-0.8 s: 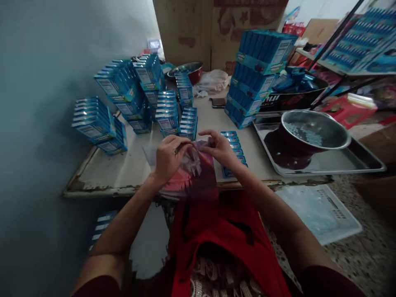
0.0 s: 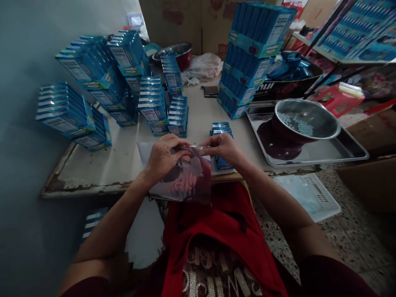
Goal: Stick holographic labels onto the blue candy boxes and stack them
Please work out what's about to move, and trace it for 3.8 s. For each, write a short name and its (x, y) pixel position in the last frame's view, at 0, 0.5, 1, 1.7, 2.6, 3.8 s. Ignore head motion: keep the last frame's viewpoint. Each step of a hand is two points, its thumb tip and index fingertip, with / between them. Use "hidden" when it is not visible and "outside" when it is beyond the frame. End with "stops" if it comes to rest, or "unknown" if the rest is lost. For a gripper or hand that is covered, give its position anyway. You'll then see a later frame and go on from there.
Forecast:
holographic label sheet: (179, 173) (178, 173) (181, 176) (186, 178) (190, 176) (189, 174)
left hand: (190, 150)/(191, 145) (195, 148)/(193, 150) (189, 147)/(189, 150) (183, 149)/(184, 150) (177, 152)/(176, 150) (177, 149)/(177, 151)
right hand: (196, 153)/(197, 148) (199, 148)/(201, 150) (196, 146)/(193, 145) (190, 146)/(188, 151) (188, 148)/(186, 153) (184, 147)/(184, 151)

